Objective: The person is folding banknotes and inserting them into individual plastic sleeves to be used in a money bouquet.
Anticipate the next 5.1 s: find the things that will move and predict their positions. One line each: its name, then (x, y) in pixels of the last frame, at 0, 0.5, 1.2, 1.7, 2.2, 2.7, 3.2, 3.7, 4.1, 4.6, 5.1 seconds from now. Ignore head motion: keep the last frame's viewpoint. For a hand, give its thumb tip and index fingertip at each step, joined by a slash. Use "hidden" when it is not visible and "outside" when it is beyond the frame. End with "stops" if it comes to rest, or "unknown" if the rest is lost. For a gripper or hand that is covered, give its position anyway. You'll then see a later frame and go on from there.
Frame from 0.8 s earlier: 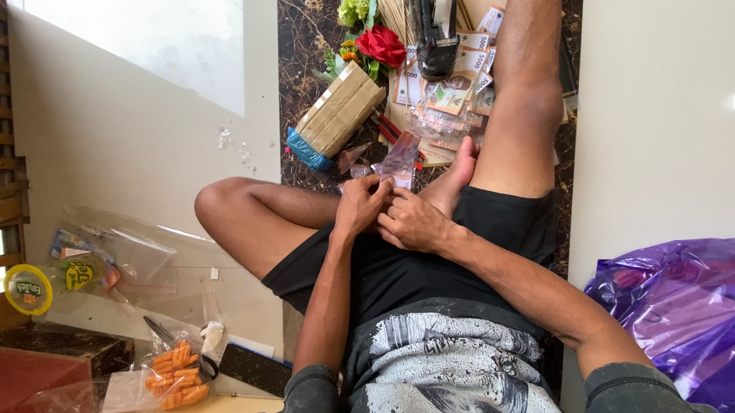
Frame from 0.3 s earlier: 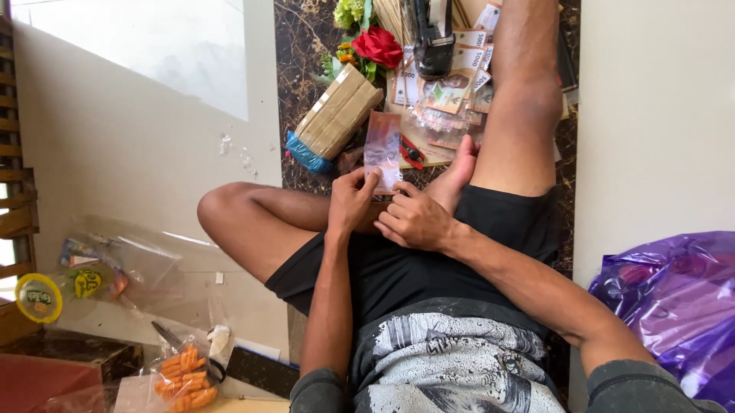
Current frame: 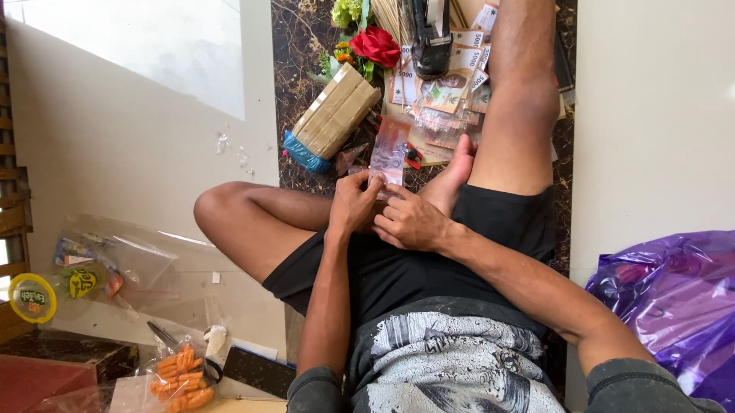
banknote in clear plastic sleeve: (388, 155) (395, 163) (390, 159) (388, 168) (404, 212) (405, 218) (410, 195) (376, 163) (339, 150) (356, 148) (387, 140)
left hand: (379, 179)/(376, 193) (382, 184)/(381, 195) (378, 181)/(376, 195) (378, 192)/(375, 205) (392, 233)/(382, 249) (391, 237)/(383, 258) (397, 211)/(392, 226) (367, 181)/(376, 196) (338, 174)/(343, 198) (353, 166)/(355, 192) (379, 176)/(385, 188)
right hand: (372, 226)/(385, 222) (369, 230)/(382, 226) (370, 231)/(384, 227) (366, 240)/(375, 235) (391, 295)/(387, 291) (395, 297)/(389, 292) (378, 267)/(388, 261) (385, 258)/(389, 252) (350, 235)/(355, 231) (374, 191)/(372, 189) (400, 169)/(399, 167)

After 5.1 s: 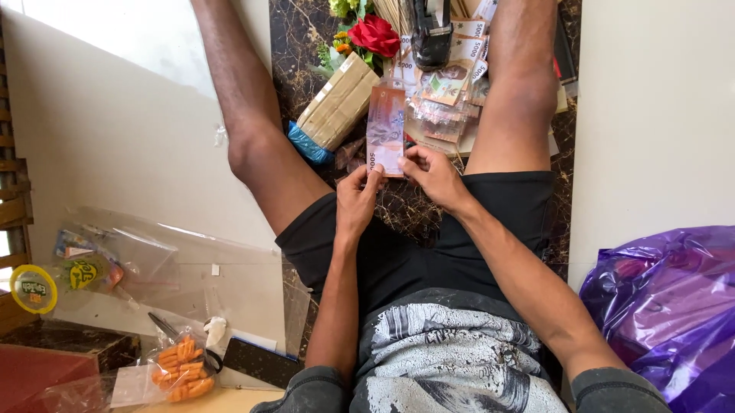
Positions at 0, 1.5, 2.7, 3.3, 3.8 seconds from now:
banknote in clear plastic sleeve: (386, 132) (407, 162) (410, 164) (411, 171) (420, 158)
left hand: (378, 168)/(383, 181) (392, 168)/(390, 161) (233, 175)/(227, 164) (240, 185)/(190, 173) (228, 172)/(209, 158)
right hand: (399, 162)/(398, 160) (446, 136)/(427, 157) (434, 139)/(429, 146) (409, 136)/(408, 133) (428, 133)/(431, 128)

